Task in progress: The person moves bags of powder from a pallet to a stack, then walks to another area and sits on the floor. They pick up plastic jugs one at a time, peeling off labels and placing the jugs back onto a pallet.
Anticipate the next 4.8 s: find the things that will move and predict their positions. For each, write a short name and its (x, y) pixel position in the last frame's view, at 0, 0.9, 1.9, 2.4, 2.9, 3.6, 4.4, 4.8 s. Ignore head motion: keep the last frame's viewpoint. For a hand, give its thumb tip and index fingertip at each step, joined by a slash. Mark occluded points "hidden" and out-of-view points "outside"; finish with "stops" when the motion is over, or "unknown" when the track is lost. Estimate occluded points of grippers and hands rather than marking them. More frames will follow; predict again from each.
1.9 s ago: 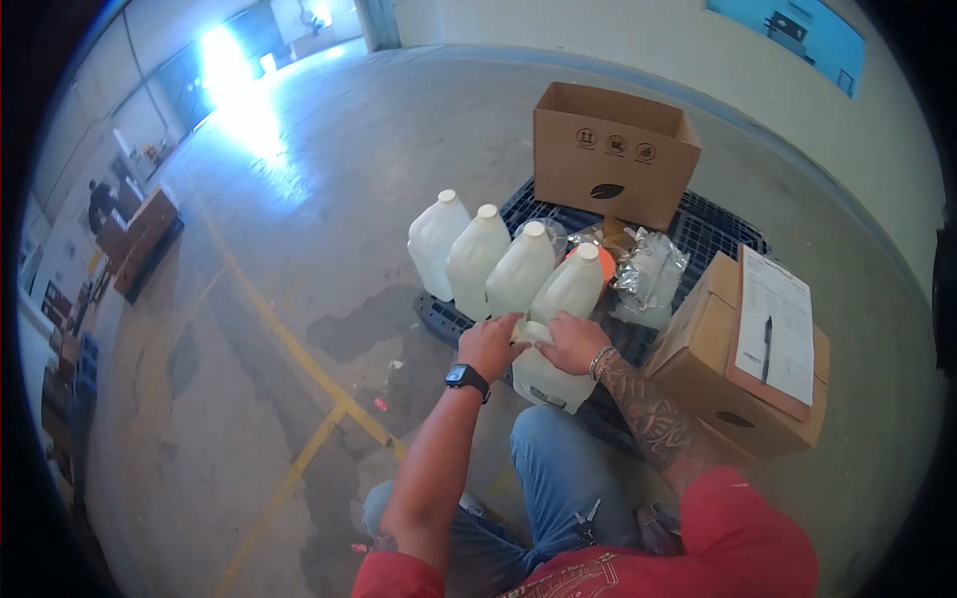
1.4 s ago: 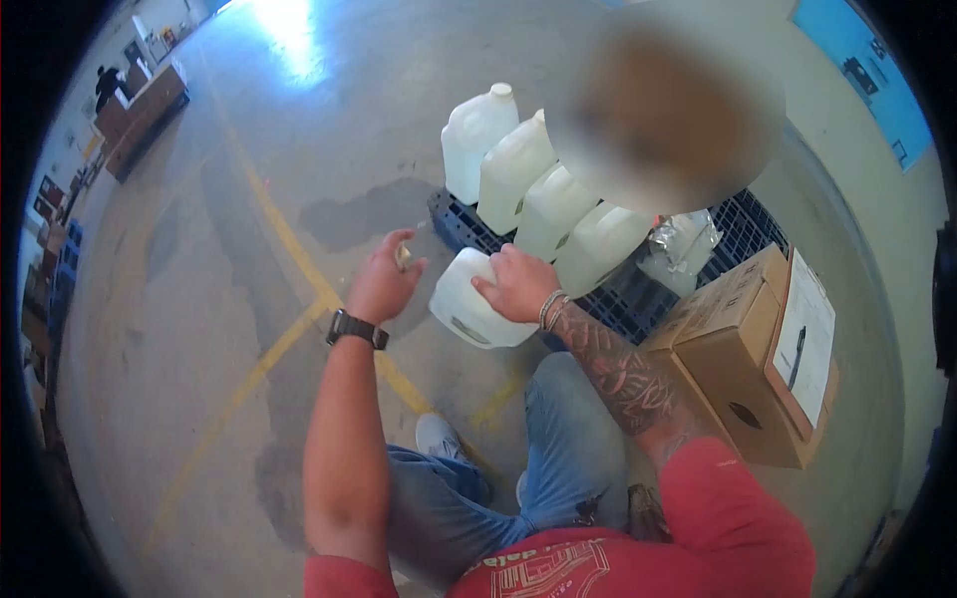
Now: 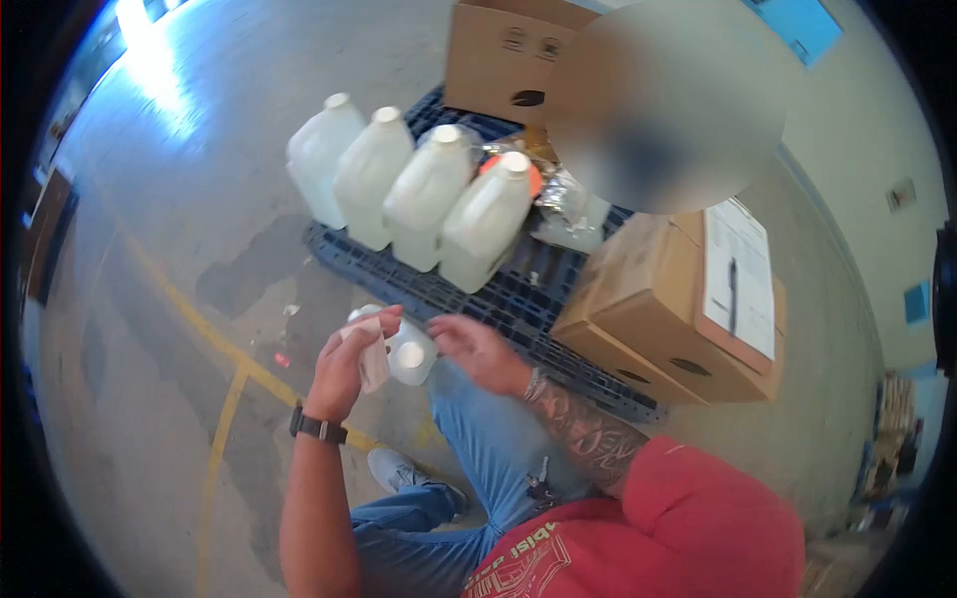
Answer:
white paper label sheet: (369, 353) (702, 274) hidden hidden hidden hidden hidden hidden
left hand: (369, 330)/(394, 321) (424, 298)/(419, 265) (149, 562)/(148, 554) (337, 397)/(332, 394) (395, 387)/(392, 380) stops
right hand: (440, 343)/(437, 326) (717, 274)/(720, 269) (378, 331)/(376, 300) (359, 324)/(371, 308) (355, 324)/(367, 311) stops

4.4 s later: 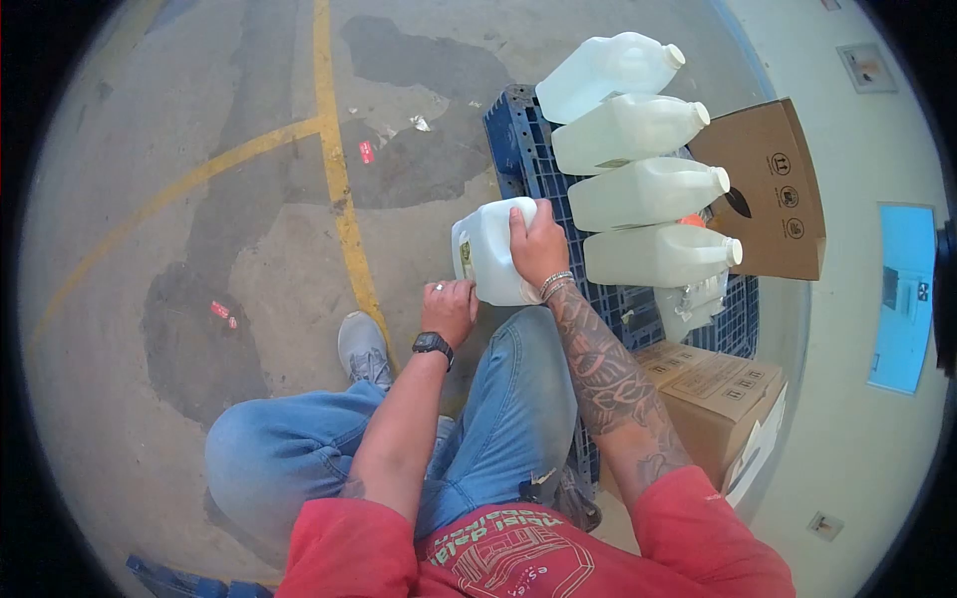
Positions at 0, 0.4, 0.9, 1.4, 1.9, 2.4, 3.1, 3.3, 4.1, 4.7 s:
small torn label scrap: hidden hidden hidden (415, 263) (443, 271) hidden hidden hidden hidden hidden
left hand: (473, 293)/(472, 287) (472, 291)/(471, 285) (472, 289)/(466, 288) (405, 264)/(404, 258) (441, 275)/(435, 272) (460, 287)/(455, 278) (474, 287)/(472, 283) stops

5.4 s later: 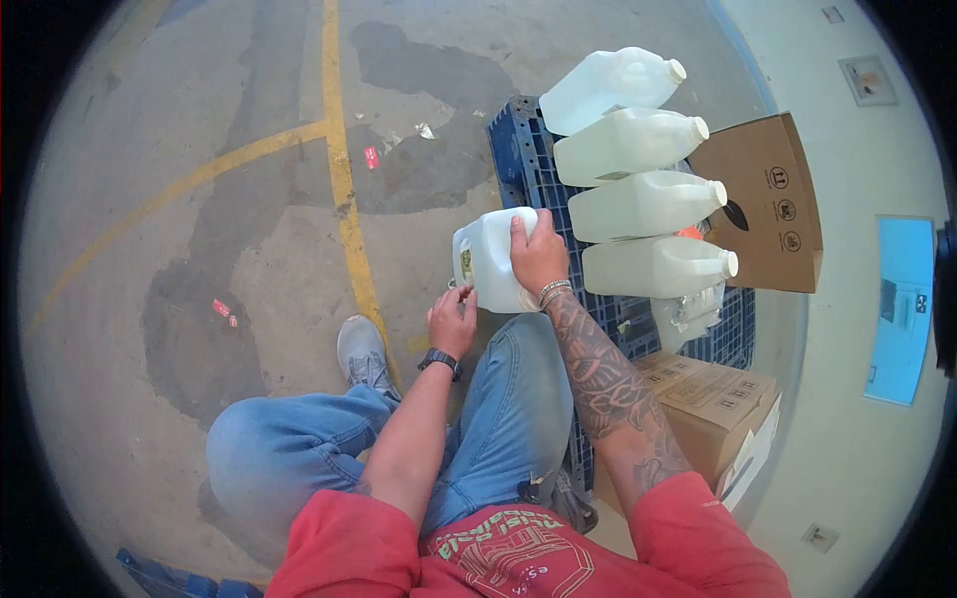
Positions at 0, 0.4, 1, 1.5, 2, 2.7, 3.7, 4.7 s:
crumpled green and white label scrap: (465, 278) (465, 280) (406, 264) stops
left hand: (471, 296)/(469, 289) (471, 292)/(468, 289) (402, 268)/(400, 260) (458, 274)/(450, 266) (470, 271)/(466, 267) (467, 271)/(468, 266) (468, 273)/(464, 270) (471, 269)/(472, 267)

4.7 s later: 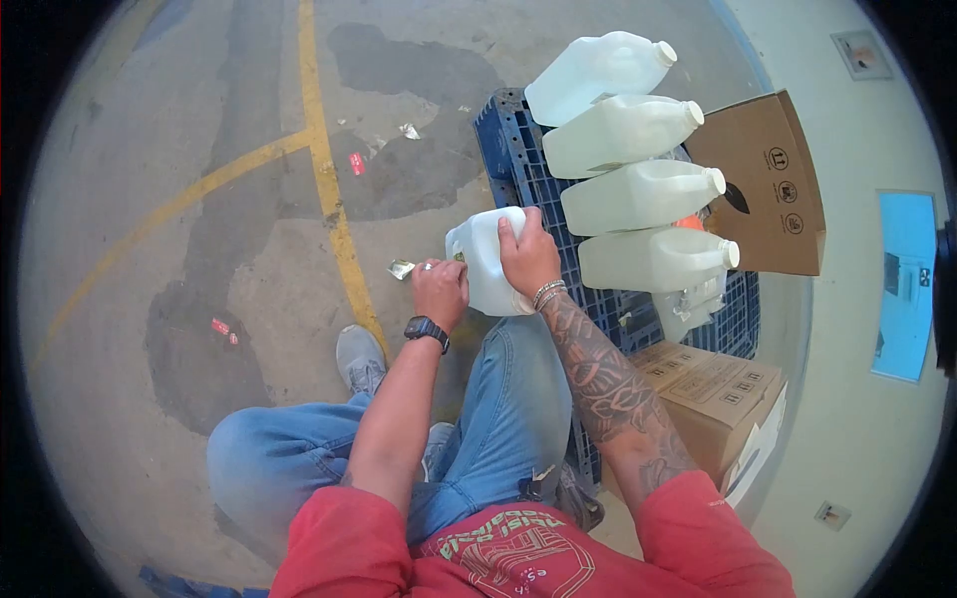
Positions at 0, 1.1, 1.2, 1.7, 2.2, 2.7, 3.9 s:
curled green and white label scrap: (459, 259) (458, 260) (458, 259) (457, 259) (457, 259) (362, 235) (405, 271)
left hand: (463, 272)/(464, 271) (462, 273)/(458, 270) (461, 273)/(457, 270) (462, 277)/(458, 268) (463, 271)/(457, 270) (366, 246)/(364, 245) (386, 259)/(390, 247)

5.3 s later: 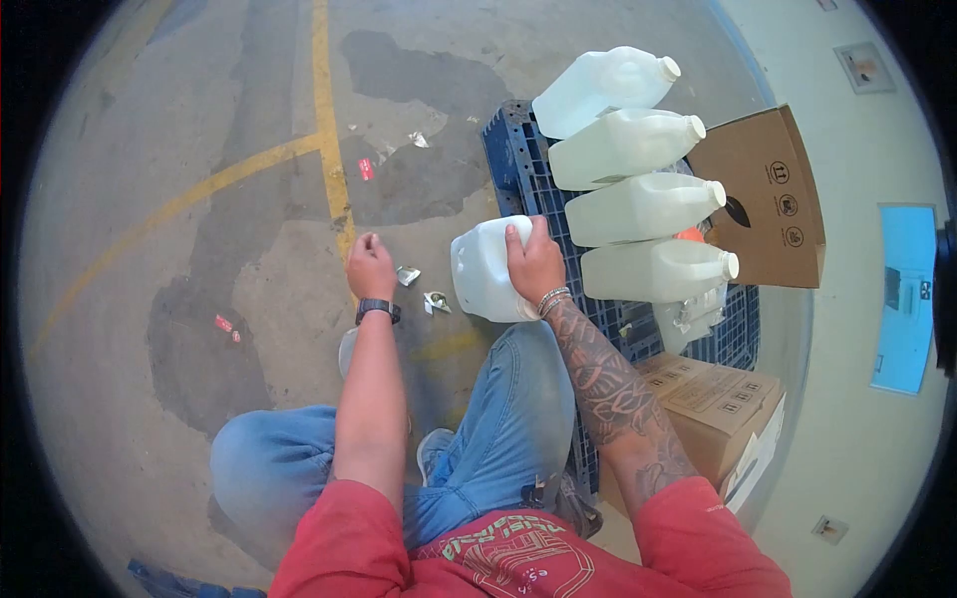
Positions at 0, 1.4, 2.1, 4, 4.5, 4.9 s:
small white label scrap: hidden (449, 288) (408, 275) (426, 202) stops
left hand: (375, 237)/(372, 236) (453, 293)/(447, 295) (417, 280)/(405, 285) (469, 307)/(466, 303) stops

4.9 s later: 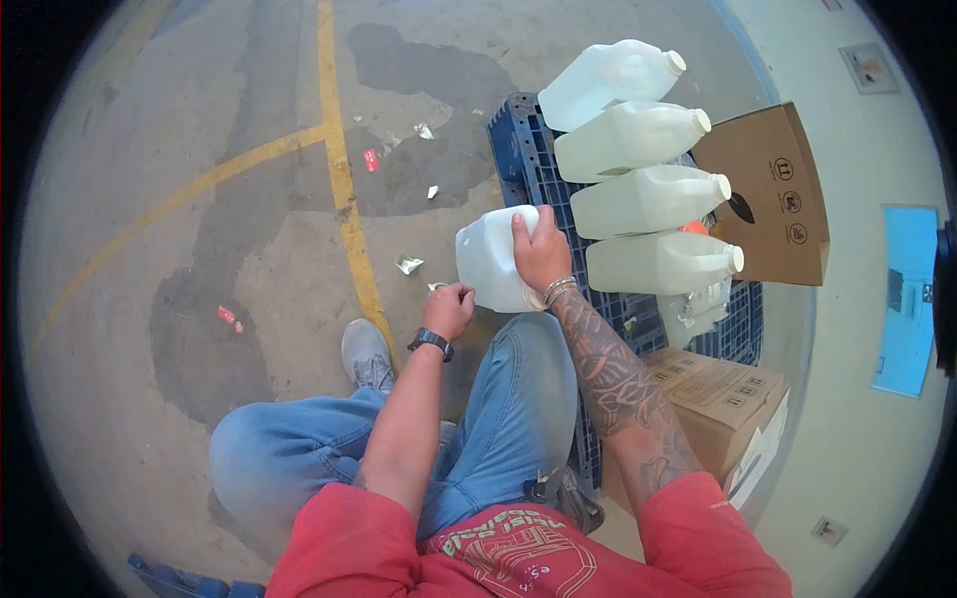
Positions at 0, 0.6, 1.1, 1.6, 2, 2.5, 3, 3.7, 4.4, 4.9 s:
tiny white label scrap: hidden hidden hidden hidden hidden hidden hidden hidden (387, 280) (439, 277)
left hand: (472, 293)/(469, 293) (475, 293)/(473, 290) (476, 293)/(473, 292) (477, 294)/(473, 292) (475, 294)/(470, 295) (474, 295)/(470, 293) (477, 294)/(473, 296) (474, 296)/(469, 293) (398, 279)/(396, 281) (438, 278)/(437, 274)

